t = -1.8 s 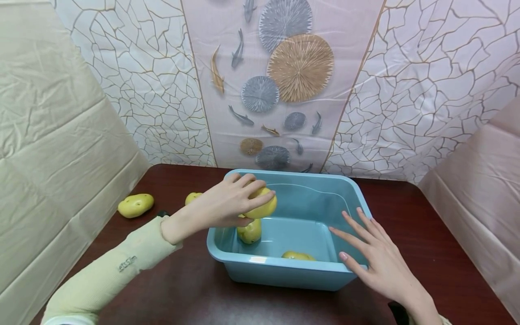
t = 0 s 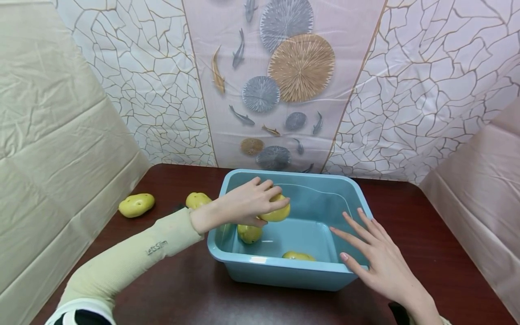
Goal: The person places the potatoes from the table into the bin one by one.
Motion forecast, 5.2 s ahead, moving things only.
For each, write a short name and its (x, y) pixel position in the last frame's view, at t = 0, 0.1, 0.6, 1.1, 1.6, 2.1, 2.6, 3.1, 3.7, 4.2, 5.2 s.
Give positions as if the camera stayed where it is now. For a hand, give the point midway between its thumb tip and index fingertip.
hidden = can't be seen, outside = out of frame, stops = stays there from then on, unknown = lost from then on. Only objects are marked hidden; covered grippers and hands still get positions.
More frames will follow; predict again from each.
yellow potato: (274, 207) (275, 209) (276, 214) (281, 217) (305, 237) stops
left hand: (282, 213) (283, 214) (285, 219) (289, 220) (285, 220) (281, 219) (276, 220) (273, 221) (262, 219) (253, 215) (234, 210)

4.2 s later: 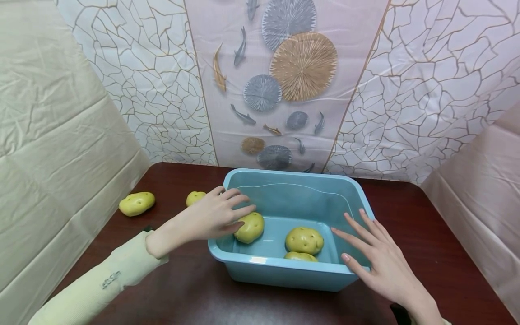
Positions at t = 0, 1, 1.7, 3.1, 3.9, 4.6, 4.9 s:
left hand: (254, 215) (235, 210) (222, 203) (210, 200) stops

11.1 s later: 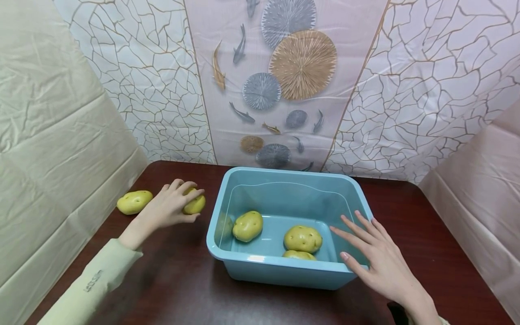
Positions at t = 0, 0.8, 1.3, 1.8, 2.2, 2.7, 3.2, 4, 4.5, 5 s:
yellow potato: (192, 200) (191, 201) (194, 203) (197, 204) (200, 204) (203, 206) (209, 208) (224, 210) (235, 210) (249, 210)
left hand: (207, 202) (208, 204) (211, 207) (213, 210) (216, 211) (220, 213) (227, 216) (239, 219) (249, 220) (261, 220)

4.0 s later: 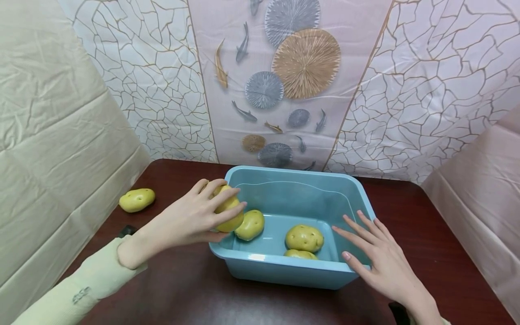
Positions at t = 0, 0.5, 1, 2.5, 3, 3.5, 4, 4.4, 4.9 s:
yellow potato: (227, 209) (238, 209) (251, 209) (262, 213) (268, 218) (270, 220) (270, 220) (271, 241) (271, 241)
left hand: (241, 218) (251, 219) (264, 219) (274, 228) (279, 234) (281, 237) (281, 236) (281, 229) (277, 226)

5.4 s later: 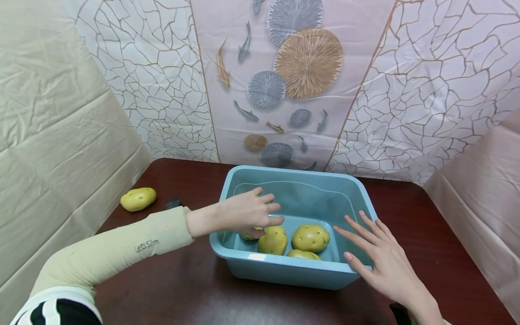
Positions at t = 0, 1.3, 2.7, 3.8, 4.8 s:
left hand: (278, 225) (266, 219) (251, 216) (232, 212) (208, 212)

